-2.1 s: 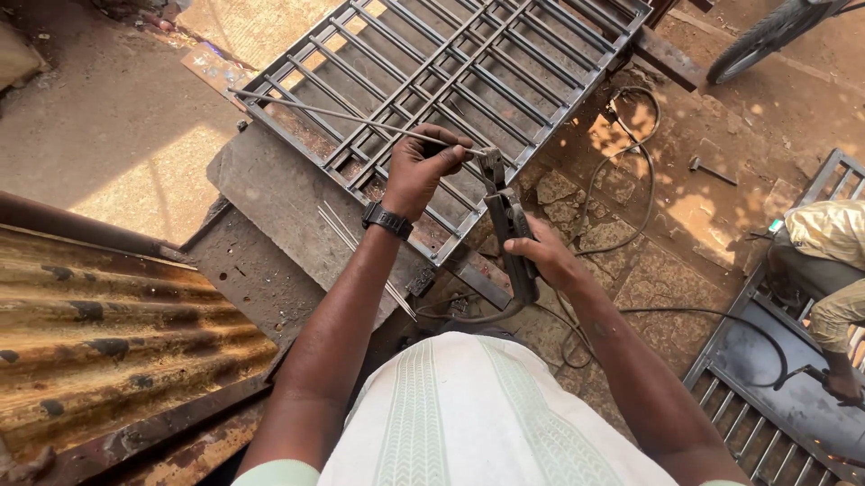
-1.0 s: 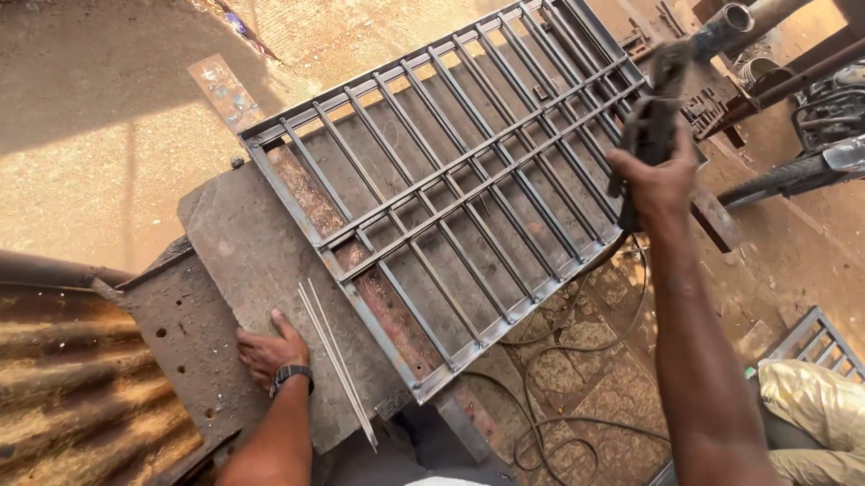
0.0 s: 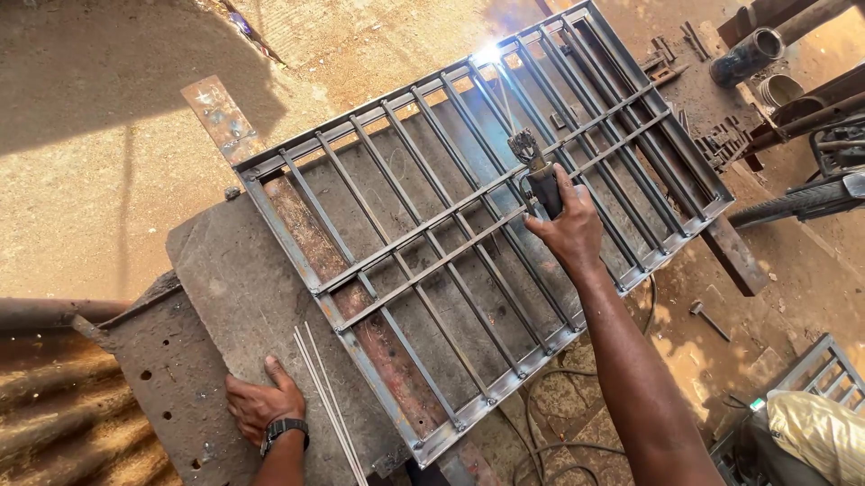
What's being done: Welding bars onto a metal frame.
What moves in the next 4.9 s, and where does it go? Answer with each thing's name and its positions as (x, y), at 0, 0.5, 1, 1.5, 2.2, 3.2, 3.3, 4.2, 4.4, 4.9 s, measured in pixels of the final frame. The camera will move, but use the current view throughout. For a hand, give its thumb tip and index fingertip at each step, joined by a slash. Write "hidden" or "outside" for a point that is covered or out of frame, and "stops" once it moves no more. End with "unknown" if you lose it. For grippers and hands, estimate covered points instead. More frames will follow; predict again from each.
black electrode holder: (542, 182) (544, 182) (544, 183) (590, 186) (554, 181) (557, 416) (536, 439) outside outside outside
thin grey welding rod: (504, 97) (505, 95) (507, 94) (544, 91) (522, 89) (448, 247) (430, 271) (343, 480) outside outside
left hand: (270, 357)/(229, 376) (272, 357)/(230, 377) (271, 358)/(230, 377) (272, 361)/(231, 379) (272, 360)/(232, 377) (431, 397)/(399, 341) (505, 403)/(484, 339) outside outside outside
right hand: (527, 219)/(559, 164) (527, 218)/(562, 165) (532, 217)/(565, 164) (569, 204)/(591, 171) (534, 207)/(573, 158) (562, 442)/(549, 378) (542, 470)/(531, 407) outside/(501, 484) outside outside

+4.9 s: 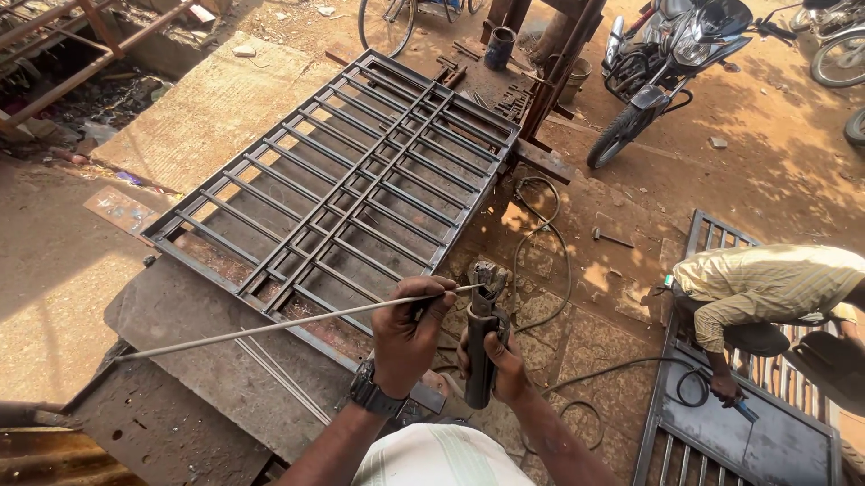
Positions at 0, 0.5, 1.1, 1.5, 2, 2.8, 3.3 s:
black electrode holder: (482, 335) (485, 329) (484, 329) (483, 330) (475, 337) (416, 132) (376, 132)
thin grey welding rod: (297, 321) (314, 320) (324, 309) (329, 276) (330, 241) (351, 63) (325, 85)
left hand: (447, 298)/(439, 290) (468, 294)/(462, 283) (470, 284)/(464, 275) (465, 277)/(463, 267) (434, 265)/(430, 256) (231, 375)/(200, 406) (222, 375)/(188, 407)
right hand: (494, 336)/(468, 331) (495, 332)/(468, 335) (489, 332)/(467, 335) (482, 332)/(467, 338) (480, 359)/(466, 334) (397, 160)/(415, 124) (366, 155)/(384, 114)

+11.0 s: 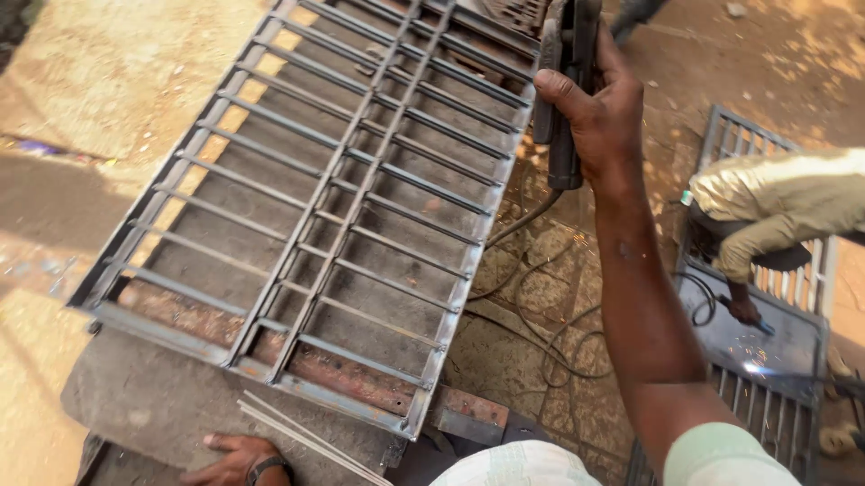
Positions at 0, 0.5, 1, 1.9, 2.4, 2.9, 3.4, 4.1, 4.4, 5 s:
black electrode holder: (569, 68) (359, 126) (357, 131) (359, 125) (360, 123) (360, 122) (366, 115) (358, 138) (351, 136) (350, 135)
thin grey welding rod: hidden (275, 57) (275, 68) (273, 65) (274, 64) (274, 65) (278, 62) (261, 86) stops
right hand: (539, 83)/(566, 27) (351, 170)/(367, 93) (349, 171)/(360, 97) (349, 168)/(363, 97) (350, 165)/(364, 95) (350, 163)/(364, 93) (353, 152)/(371, 87) (349, 180)/(365, 107) (343, 175)/(358, 105) (341, 173)/(355, 104)

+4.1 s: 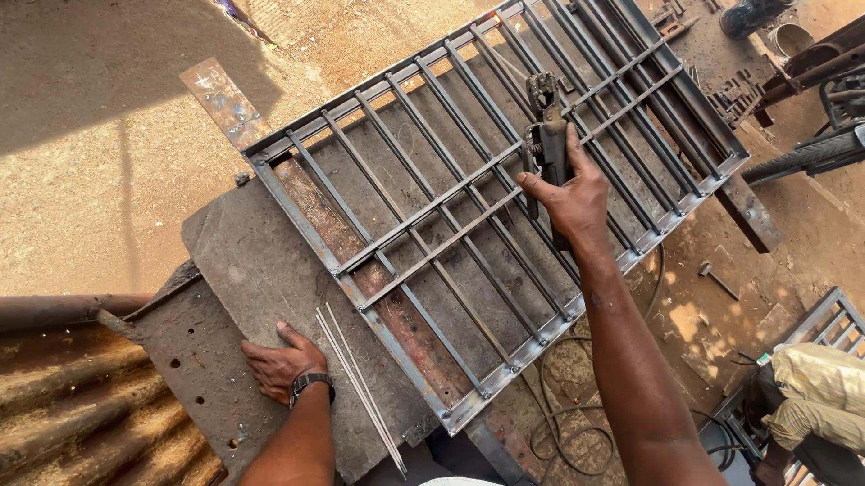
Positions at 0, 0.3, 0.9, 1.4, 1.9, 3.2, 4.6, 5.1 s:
black electrode holder: (551, 149) (543, 143) (540, 141) (539, 143) (541, 142) (521, 148) (504, 166) (501, 165)
thin grey welding rod: (504, 61) (497, 58) (495, 58) (495, 59) (494, 59) (482, 67) (461, 84) (458, 82)
right hand: (521, 178)/(574, 126) (514, 170)/(564, 120) (512, 168)/(560, 118) (510, 171)/(559, 120) (513, 170)/(560, 120) (495, 182)/(541, 126) (482, 201)/(522, 143) (481, 199)/(521, 143)

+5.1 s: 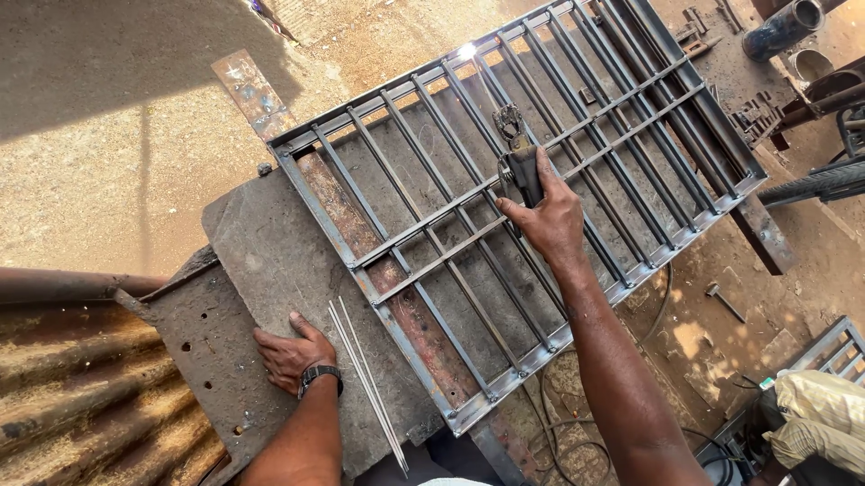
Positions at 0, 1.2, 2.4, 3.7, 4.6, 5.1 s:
black electrode holder: (522, 169) (521, 170) (473, 203) (477, 199) (478, 198) (474, 203)
thin grey welding rod: (485, 84) (485, 85) (443, 99) (444, 103) (444, 104) (431, 103)
right hand: (499, 202)/(543, 148) (499, 203)/(541, 149) (449, 226)/(485, 177) (450, 219)/(485, 174) (451, 218)/(482, 176) (448, 226)/(484, 176)

